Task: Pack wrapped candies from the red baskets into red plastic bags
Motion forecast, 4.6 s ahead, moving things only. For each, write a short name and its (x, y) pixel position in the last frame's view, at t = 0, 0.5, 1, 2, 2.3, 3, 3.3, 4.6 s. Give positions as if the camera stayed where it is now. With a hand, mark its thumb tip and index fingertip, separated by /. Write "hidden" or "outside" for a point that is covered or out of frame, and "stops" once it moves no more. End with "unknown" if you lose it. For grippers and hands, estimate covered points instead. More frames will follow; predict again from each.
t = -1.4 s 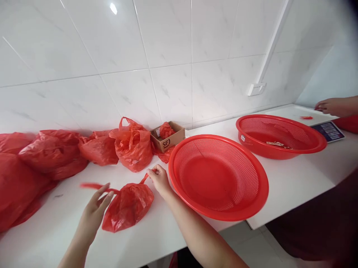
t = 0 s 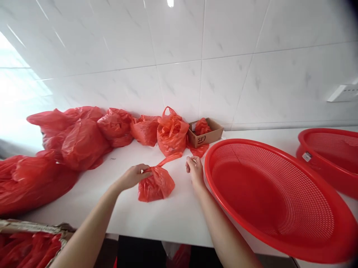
small knotted red plastic bag: (156, 184) (125, 150) stops
red mesh basket: (336, 156) (336, 156) (336, 156) outside (337, 151) (307, 140) stops
red candy with checkered ends: hidden hidden hidden hidden hidden outside outside (182, 191)
left hand: (152, 172)/(149, 178) (128, 149)/(124, 146) (141, 159)/(135, 157) (141, 166)/(137, 160) (142, 165)/(137, 161) (141, 164)/(137, 161) (140, 165)/(137, 161) (165, 180)/(171, 184)
right hand: (188, 157)/(190, 161) (179, 164)/(181, 166) (356, 183)/(347, 174) (355, 188)/outside (336, 177)/(332, 165) outside outside (183, 190)/(180, 193)

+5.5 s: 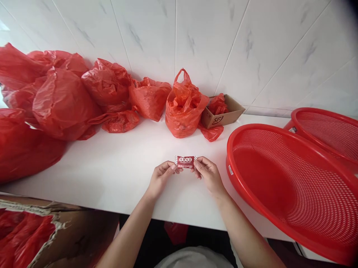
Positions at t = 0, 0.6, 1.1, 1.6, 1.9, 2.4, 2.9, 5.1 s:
red candy with checkered ends: (185, 162) (185, 162) (184, 168) (187, 170) (186, 168) (189, 171) (186, 169) hidden
left hand: (176, 166)/(179, 171) (176, 167)/(176, 168) (171, 163)/(175, 162) (178, 169)/(177, 173) (178, 169)/(178, 174) (181, 173)/(180, 177) (180, 171)/(179, 175) (177, 168)/(180, 174)
right hand: (195, 161)/(194, 168) (195, 163)/(192, 166) (195, 168)/(190, 168) (195, 168)/(191, 168) (200, 160)/(194, 163) (187, 172)/(189, 180) (193, 164)/(190, 181) unknown

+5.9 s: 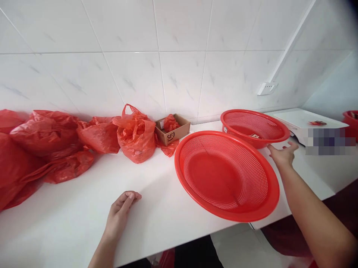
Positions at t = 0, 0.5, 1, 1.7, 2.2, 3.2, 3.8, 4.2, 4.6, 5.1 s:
red mesh basket: (255, 120) (269, 106) (226, 127) (186, 175) (218, 164) (230, 156) stops
open red plastic bag: hidden hidden hidden hidden hidden hidden (116, 111) (153, 179) (157, 202) (145, 209)
left hand: (133, 194)/(137, 198) (140, 194)/(144, 199) (211, 200)/(215, 189) (115, 211)/(125, 204) (117, 209)/(124, 204) (129, 190)/(130, 181) (147, 154)/(145, 141) (118, 179)/(139, 167) (137, 209)/(141, 208) (120, 220)/(119, 211)

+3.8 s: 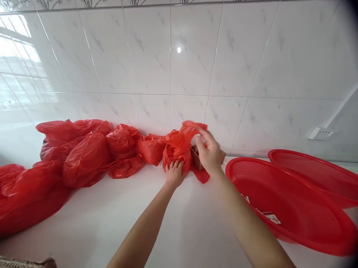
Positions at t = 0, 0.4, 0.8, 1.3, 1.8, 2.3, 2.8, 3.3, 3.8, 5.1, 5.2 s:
open red plastic bag: (187, 136) (199, 198) (198, 224) (192, 225) (193, 215) (195, 230) (193, 233) (201, 246) (199, 247) (212, 241) (211, 240)
square red candy packet with white logo: hidden hidden hidden hidden hidden hidden hidden hidden hidden (216, 235) (206, 237)
left hand: (186, 173)/(185, 161) (171, 188)/(183, 182) (181, 223)/(182, 225) (173, 226)/(173, 216) (175, 227)/(174, 233) (167, 258)/outside (188, 244)/(191, 240) (166, 235)/(171, 217) (164, 265)/(163, 242) (182, 235)/(179, 221) (181, 235)/(178, 221)
right hand: (197, 137)/(195, 127) (220, 169)/(218, 165) (218, 184)/(217, 178) (217, 197)/(213, 185) (236, 209)/(229, 200) (216, 237)/(206, 225) (207, 241)/(202, 223) (236, 196)/(230, 193) unknown

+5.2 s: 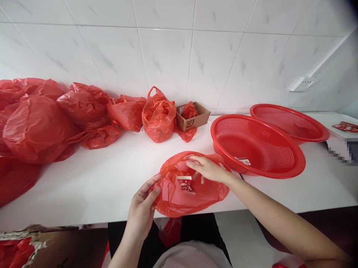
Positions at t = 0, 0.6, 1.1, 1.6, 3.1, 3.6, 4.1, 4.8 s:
yellow patterned candy packet: hidden hidden (241, 159) (196, 183) (186, 198) stops
small red cone-shaped candy: hidden hidden (232, 143) (191, 151) (200, 185) (200, 185) (200, 185) hidden
long white and red candy packet: (244, 162) (244, 162) (244, 162) (244, 162) (244, 162) hidden hidden (208, 185)
left hand: (161, 187)/(160, 176) (153, 190)/(153, 181) (150, 192)/(151, 183) (155, 191)/(157, 181) (155, 191)/(156, 181) (157, 193)/(157, 182) (155, 194)/(155, 183) (153, 191)/(154, 180)
right hand: (187, 164)/(185, 160) (230, 151)/(229, 142) (229, 148)/(228, 146) (188, 157)/(188, 163) (231, 150)/(228, 140) unknown

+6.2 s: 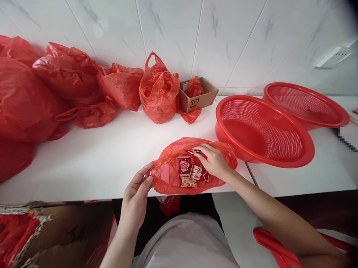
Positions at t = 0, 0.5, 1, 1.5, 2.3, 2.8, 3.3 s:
long white and red candy packet: (199, 173) (199, 173) (199, 173) (199, 173) (199, 173) (199, 173) (200, 156)
dark red candy with round white label: (195, 153) (201, 155) (179, 172) (178, 173) (185, 172) hidden hidden
left hand: (152, 174)/(154, 164) (153, 174)/(154, 164) (168, 173)/(171, 181) (171, 174)/(168, 186) (171, 174)/(173, 181) (164, 176)/(163, 168) (161, 177)/(155, 164)
right hand: (197, 153)/(191, 151) (207, 159)/(203, 160) (191, 174)/(187, 180) (192, 172)/(187, 178) (185, 173)/(181, 166) (201, 167)/(196, 160) (204, 152)/(200, 144)

